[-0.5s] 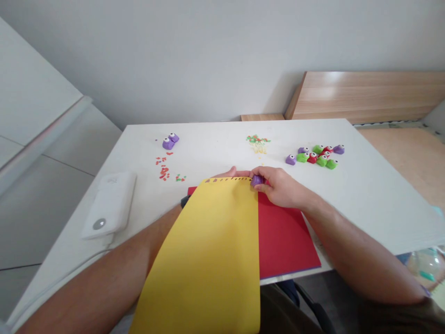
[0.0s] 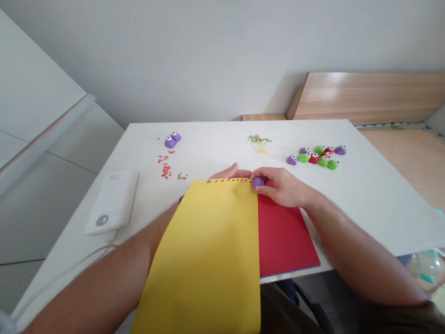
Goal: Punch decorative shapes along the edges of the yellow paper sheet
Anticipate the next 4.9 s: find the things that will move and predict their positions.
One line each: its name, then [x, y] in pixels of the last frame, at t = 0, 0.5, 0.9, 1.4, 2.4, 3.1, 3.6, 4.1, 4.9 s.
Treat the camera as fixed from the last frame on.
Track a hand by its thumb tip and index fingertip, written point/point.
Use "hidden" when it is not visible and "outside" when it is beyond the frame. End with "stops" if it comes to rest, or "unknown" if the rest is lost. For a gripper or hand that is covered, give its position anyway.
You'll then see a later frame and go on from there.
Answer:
yellow paper sheet: [209, 255] [212, 253] [211, 251] [212, 248] [212, 247] [213, 245] [214, 243] stops
purple craft punch: [258, 183] [262, 177] [263, 173] [263, 166] [272, 160] [266, 163] stops
left hand: [243, 164]/[259, 175] [209, 160]/[225, 168] [213, 177]/[214, 179] [210, 181]/[213, 180] [210, 181]/[210, 180] [208, 177]/[212, 173] [205, 177]/[208, 170] unknown
right hand: [257, 189]/[250, 183] [260, 184]/[255, 177] [260, 178]/[257, 170] [262, 166]/[260, 162] [268, 162]/[269, 157] [265, 163]/[265, 160] stops

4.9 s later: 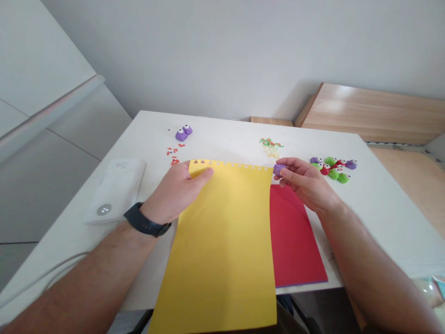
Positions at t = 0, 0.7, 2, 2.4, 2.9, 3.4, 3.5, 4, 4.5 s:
right hand: [281, 170]/[279, 164] [275, 175]/[273, 166] [273, 176]/[271, 168] stops

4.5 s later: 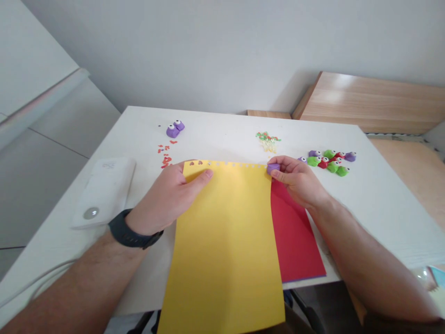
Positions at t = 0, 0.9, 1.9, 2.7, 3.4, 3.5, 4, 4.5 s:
yellow paper sheet: [224, 243] [225, 239] [226, 239] [227, 239] [229, 240] [229, 240] [229, 239] [228, 234]

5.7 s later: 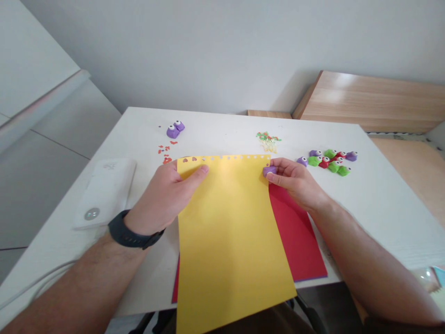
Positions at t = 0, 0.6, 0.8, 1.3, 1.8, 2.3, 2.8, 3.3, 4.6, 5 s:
yellow paper sheet: [229, 234] [230, 234] [230, 234] [232, 235] [232, 235] [230, 233] [229, 234] [228, 234] [226, 237] [226, 245]
purple craft punch: [270, 171] [269, 171] [270, 171] [270, 171] [268, 171] [277, 163] [280, 163] [277, 173] [289, 163] [293, 161]
left hand: [213, 171]/[215, 159] [214, 172]/[216, 160] [215, 172]/[215, 160] [215, 173]/[217, 161] [214, 173]/[216, 160] [212, 170]/[214, 159] [214, 168]/[213, 158] [214, 168]/[214, 157] [207, 170]/[212, 163] [206, 171]/[209, 172]
right hand: [266, 175]/[267, 167] [266, 174]/[267, 167] [266, 174]/[267, 167] [264, 174]/[267, 169] [266, 174]/[266, 167] [275, 165]/[275, 159] [278, 164]/[276, 160] [274, 179]/[273, 172] [290, 163]/[289, 156] [281, 159]/[284, 150]

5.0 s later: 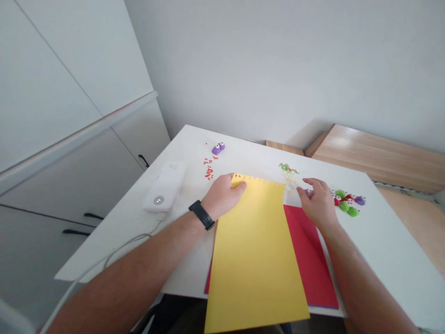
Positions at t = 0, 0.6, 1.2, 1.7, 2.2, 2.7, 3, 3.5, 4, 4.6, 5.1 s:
yellow paper sheet: [255, 249] [254, 254] [252, 254] [254, 248] [257, 242] [258, 238] stops
purple craft punch: [221, 146] [222, 146] [239, 144] [296, 181] [299, 193] [294, 195] [293, 195] stops
left hand: [247, 184]/[247, 186] [244, 186]/[246, 187] [244, 186]/[247, 187] [248, 185]/[248, 186] [250, 183]/[252, 176] [253, 182]/[253, 176] stops
right hand: [301, 188]/[303, 181] [226, 151]/[222, 141] [240, 146]/[240, 144] [297, 184]/[299, 177] [297, 196]/[299, 188] [292, 199]/[292, 191] [293, 199]/[291, 192] [293, 199]/[290, 193] stops

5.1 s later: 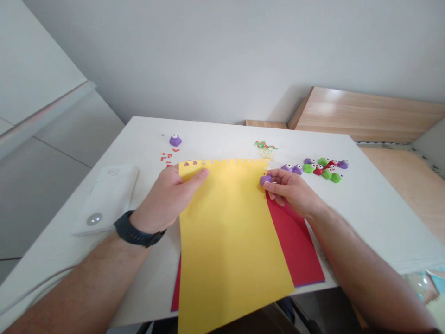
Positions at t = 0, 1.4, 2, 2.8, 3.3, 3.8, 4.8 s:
purple craft punch: [266, 180] [267, 181] [266, 181] [270, 172] [271, 169] [271, 175] [266, 181]
right hand: [263, 184]/[264, 178] [262, 184]/[263, 180] [261, 183]/[263, 179] [269, 173]/[268, 170] [272, 168]/[271, 170] [267, 181]/[268, 173] [264, 182]/[263, 179]

